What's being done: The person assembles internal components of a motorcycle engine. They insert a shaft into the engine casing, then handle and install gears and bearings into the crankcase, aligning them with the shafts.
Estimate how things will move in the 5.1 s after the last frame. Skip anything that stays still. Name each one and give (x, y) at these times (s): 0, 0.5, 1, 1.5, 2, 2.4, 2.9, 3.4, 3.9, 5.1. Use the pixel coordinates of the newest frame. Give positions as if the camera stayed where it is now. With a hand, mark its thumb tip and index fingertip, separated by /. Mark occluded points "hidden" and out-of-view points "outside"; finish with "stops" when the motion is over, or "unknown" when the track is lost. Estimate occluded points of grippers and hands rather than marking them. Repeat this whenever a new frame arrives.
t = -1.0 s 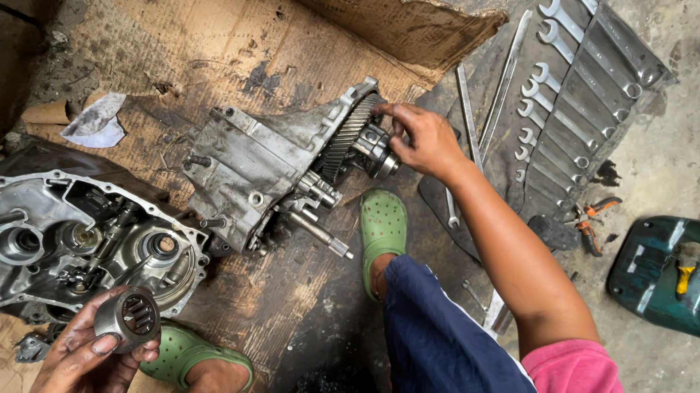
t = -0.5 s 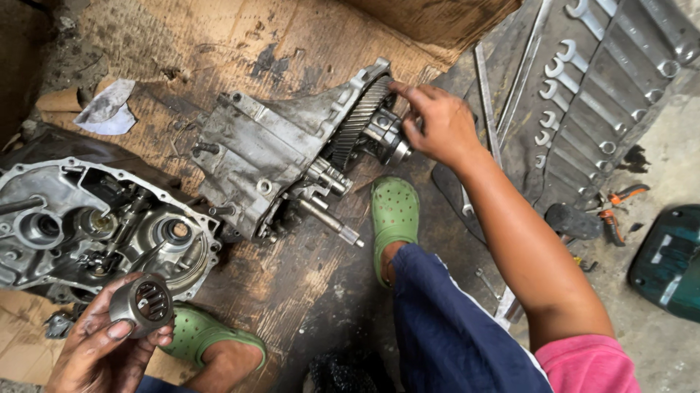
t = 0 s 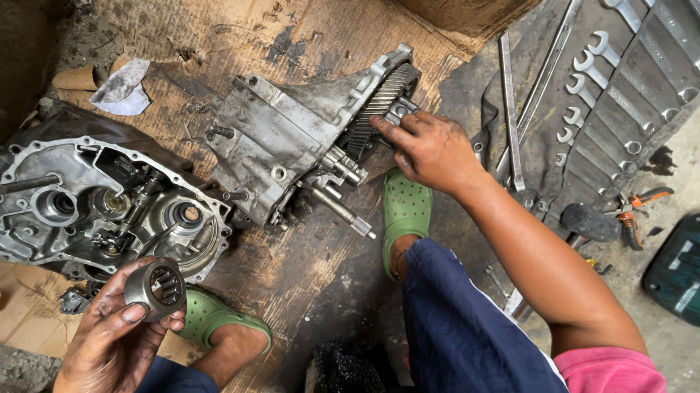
left hand: (133, 307)/(156, 263) (132, 309)/(153, 267) (130, 312)/(151, 268) (131, 315)/(151, 270) (132, 310)/(152, 268) (130, 312)/(152, 267) (134, 314)/(153, 269) (136, 314)/(154, 268) (138, 314)/(156, 265) (150, 305)/(168, 261)
right hand: (400, 154)/(373, 116) (392, 153)/(423, 104) (391, 144)/(426, 109) (406, 144)/(424, 122) (404, 144)/(423, 120) (405, 143)/(423, 122) (404, 143)/(420, 120) (402, 142)/(420, 118) (408, 145)/(429, 122) (425, 131)/(425, 124)

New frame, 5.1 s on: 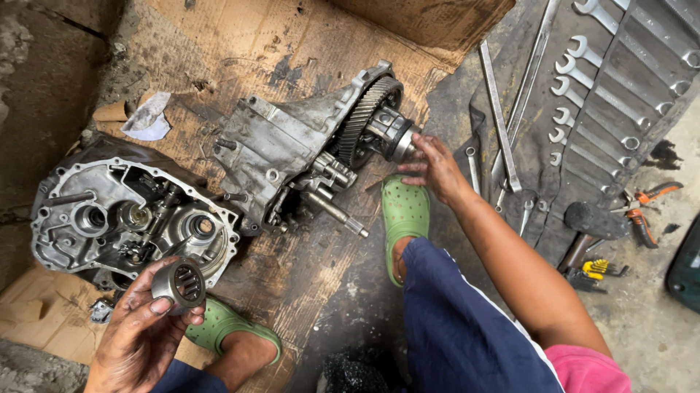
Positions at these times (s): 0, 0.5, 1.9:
steel roller bearing: (179, 287) (182, 282) (124, 336)
left hand: (165, 300)/(182, 264) (167, 297)/(180, 261) (93, 368)/(129, 302)
right hand: (414, 140)/(417, 135) (403, 157)/(423, 130) (399, 162)/(424, 149)

